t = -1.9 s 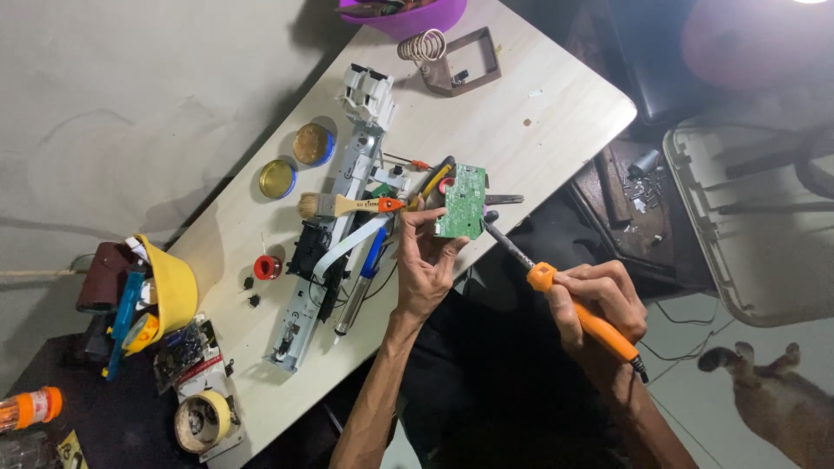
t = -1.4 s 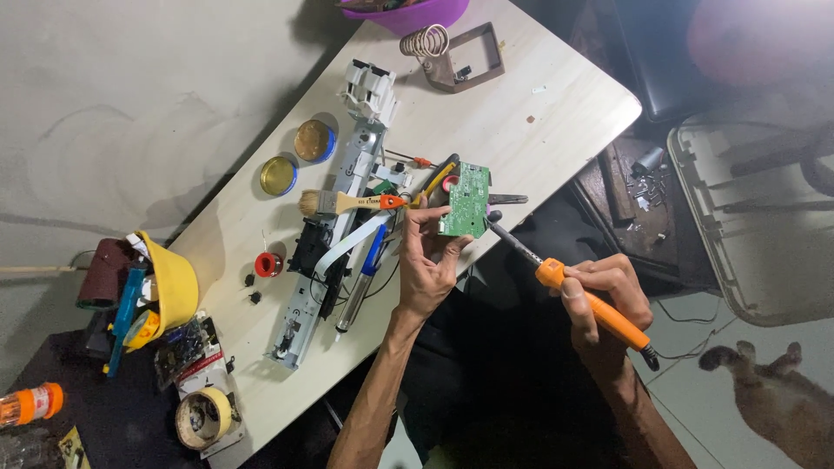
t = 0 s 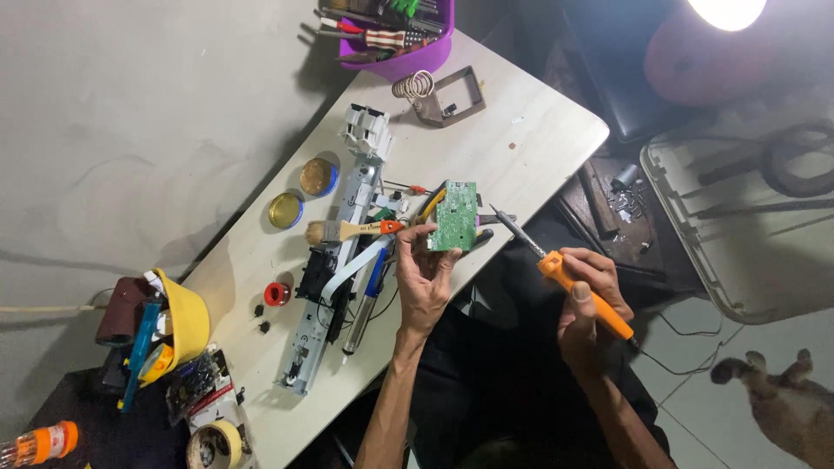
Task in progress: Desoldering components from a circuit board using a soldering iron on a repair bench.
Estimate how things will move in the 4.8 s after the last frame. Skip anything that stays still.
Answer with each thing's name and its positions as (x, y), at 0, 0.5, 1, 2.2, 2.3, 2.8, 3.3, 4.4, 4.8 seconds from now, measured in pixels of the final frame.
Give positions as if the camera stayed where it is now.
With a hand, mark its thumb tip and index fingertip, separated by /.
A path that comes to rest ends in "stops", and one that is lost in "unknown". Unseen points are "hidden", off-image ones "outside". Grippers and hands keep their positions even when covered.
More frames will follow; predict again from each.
green circuit board: (455, 216) (453, 216) (453, 215) (450, 216) (449, 216) (449, 216) (448, 216) (463, 221) (463, 232)
orange-handled soldering iron: (566, 278) (560, 288) (556, 289) (551, 289) (551, 289) (549, 289) (547, 289) (551, 311) (552, 319)
left hand: (457, 252)/(435, 230) (455, 251)/(433, 229) (455, 251)/(433, 231) (451, 254)/(428, 236) (451, 253)/(428, 236) (452, 252)/(429, 235) (454, 250)/(429, 230) (469, 258)/(449, 234) (469, 270)/(448, 247)
right hand: (578, 284)/(566, 259) (572, 289)/(560, 279) (566, 292)/(559, 280) (561, 289)/(555, 279) (561, 289)/(553, 278) (559, 290)/(554, 278) (557, 291)/(550, 282) (553, 312)/(551, 303) (553, 318)/(550, 311)

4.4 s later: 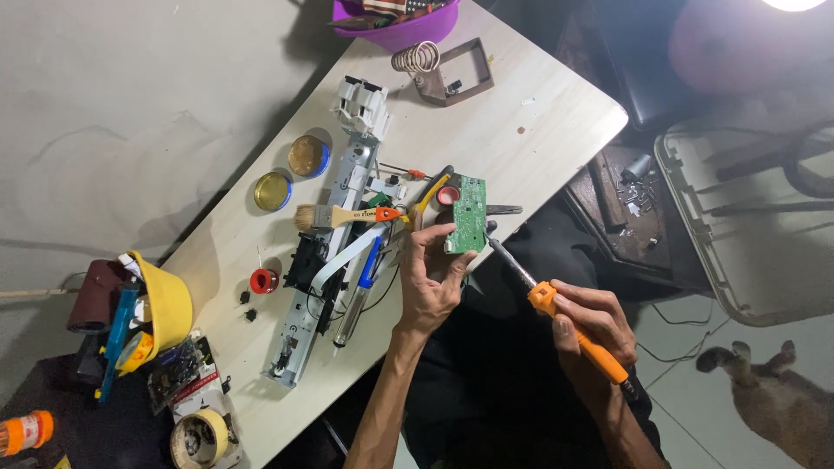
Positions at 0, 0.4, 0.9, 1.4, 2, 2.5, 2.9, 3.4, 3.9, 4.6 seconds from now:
right hand: (560, 315)/(559, 306) (560, 321)/(557, 313) (554, 319)/(554, 312) (563, 308)/(559, 299) (538, 332)/(540, 310) (552, 316)/(554, 304) (541, 327)/(543, 312) (539, 323)/(541, 313) (546, 322)/(546, 313) (543, 331)/(546, 318)

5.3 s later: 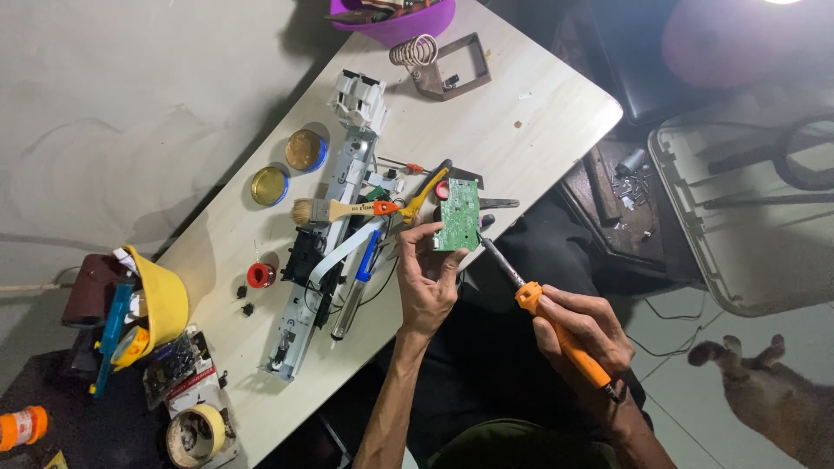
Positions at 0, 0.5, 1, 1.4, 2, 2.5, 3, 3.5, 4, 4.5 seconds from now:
orange-handled soldering iron: (545, 314) (540, 313) (538, 315) (536, 317) (536, 318) (539, 316) (534, 317) (549, 301) (530, 318) (589, 247)
right hand: (539, 318)/(542, 306) (532, 315)/(534, 303) (528, 318)/(531, 305) (526, 316)/(530, 304) (523, 321)/(528, 306) (530, 314)/(531, 304) (521, 323)/(526, 305) (532, 295)/(537, 287) (516, 317)/(521, 301) (566, 250)/(573, 238)

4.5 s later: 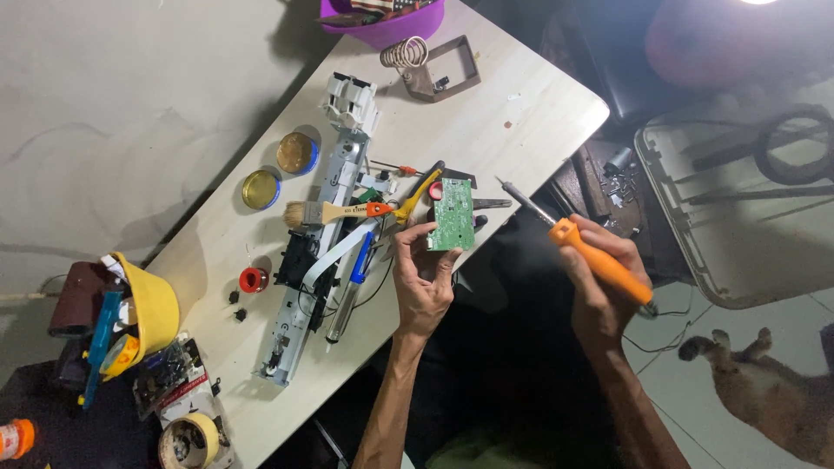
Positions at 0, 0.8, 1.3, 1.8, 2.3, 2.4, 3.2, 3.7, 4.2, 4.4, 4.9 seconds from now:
orange-handled soldering iron: (577, 244) (565, 217) stops
right hand: (556, 246)/(562, 235) (579, 199)/(565, 203) (576, 199)/(564, 202) stops

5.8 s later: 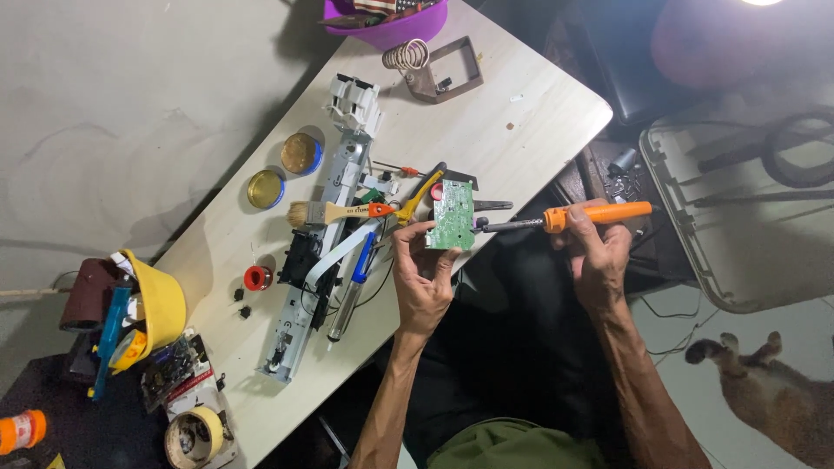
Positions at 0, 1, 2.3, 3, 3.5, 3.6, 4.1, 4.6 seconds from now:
green circuit board: (451, 215) (450, 215) (452, 214) (451, 214) (452, 213) (451, 214) (451, 213) (428, 222)
orange-handled soldering iron: (564, 219) (566, 220) (564, 220) (564, 219) (565, 219) (564, 220) (567, 224) (575, 266)
left hand: (460, 248)/(434, 226) (461, 247)/(435, 227) (460, 247)/(434, 227) (461, 247)/(435, 227) (457, 246)/(432, 225) (458, 245)/(434, 224) (458, 245)/(432, 221) (420, 255)/(401, 234)
right hand: (574, 207)/(563, 211) (577, 215)/(561, 215) (576, 208)/(564, 210) (572, 212)/(562, 213) (572, 209)/(560, 212) (574, 209)/(562, 211) (575, 213)/(563, 215) (565, 269)/(577, 246)

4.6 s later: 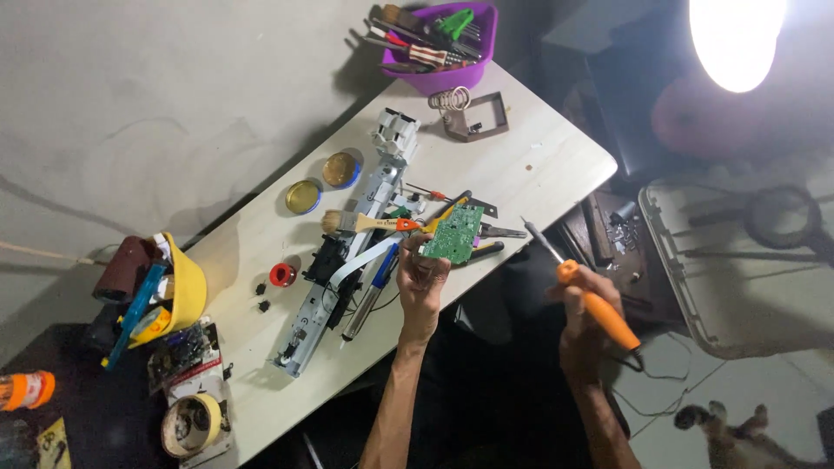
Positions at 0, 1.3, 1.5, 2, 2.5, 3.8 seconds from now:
green circuit board: (453, 234) (427, 245) (424, 245) (429, 244) (433, 242) (383, 254)
orange-handled soldering iron: (581, 284) (549, 282) (551, 281) (553, 282) (554, 282) (490, 129)
left hand: (443, 263)/(428, 243) (394, 260)/(406, 240) (392, 260)/(407, 238) (387, 258)/(408, 231) (398, 259)/(409, 237) (357, 263)/(360, 248)
right hand: (572, 286)/(584, 267) (539, 289)/(550, 265) (542, 288)/(552, 265) (543, 289)/(553, 266) (545, 288)/(555, 265) (473, 117)/(470, 129)

